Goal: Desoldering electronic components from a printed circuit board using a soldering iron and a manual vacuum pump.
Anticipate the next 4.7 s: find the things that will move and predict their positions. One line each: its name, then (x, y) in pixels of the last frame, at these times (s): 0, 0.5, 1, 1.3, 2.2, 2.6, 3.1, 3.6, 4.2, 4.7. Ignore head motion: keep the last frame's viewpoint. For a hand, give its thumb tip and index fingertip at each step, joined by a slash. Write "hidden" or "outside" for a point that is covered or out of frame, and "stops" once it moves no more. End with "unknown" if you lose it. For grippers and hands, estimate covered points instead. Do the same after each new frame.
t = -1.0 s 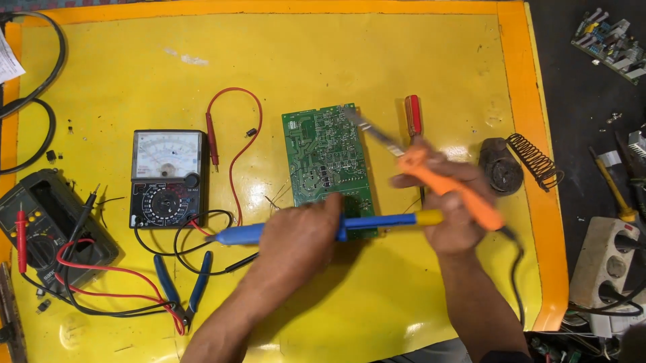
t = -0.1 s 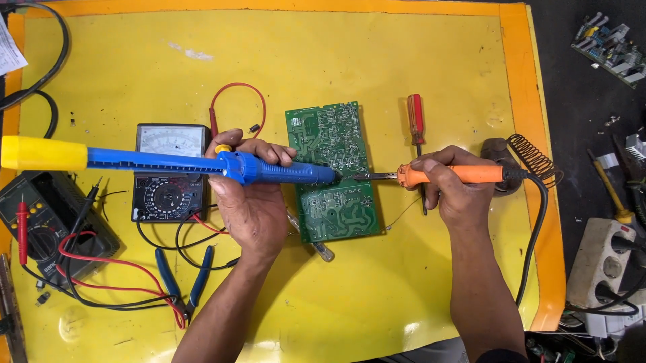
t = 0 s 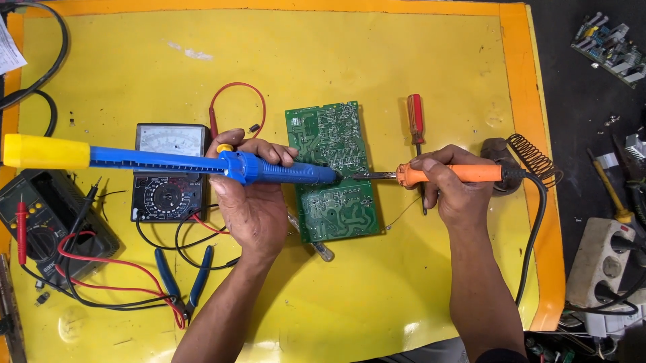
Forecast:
blue and yellow desoldering pump: (229, 165) (231, 166) (230, 165) (228, 167) (194, 202) (342, 226) (354, 240) (239, 133) (248, 127) (250, 130)
orange-handled soldering iron: (422, 175) (420, 177) (422, 176) (422, 175) (482, 152) (439, 158) (377, 188) (567, 139) (630, 259) (579, 207)
left hand: (215, 179)/(241, 141) (218, 176)/(243, 142) (218, 179)/(244, 140) (217, 181)/(243, 141) (260, 209)/(197, 152) (322, 227)/(336, 202) (356, 233)/(358, 230) (243, 150)/(213, 104) (264, 132)/(231, 130) (266, 135)/(219, 107)
right hand: (427, 161)/(422, 170) (425, 163)/(421, 174) (426, 162)/(425, 172) (427, 161)/(425, 173) (502, 162)/(489, 144) (473, 197)/(445, 156) (389, 229)/(367, 189) (585, 139)/(570, 134) outside (618, 205)/(595, 202)

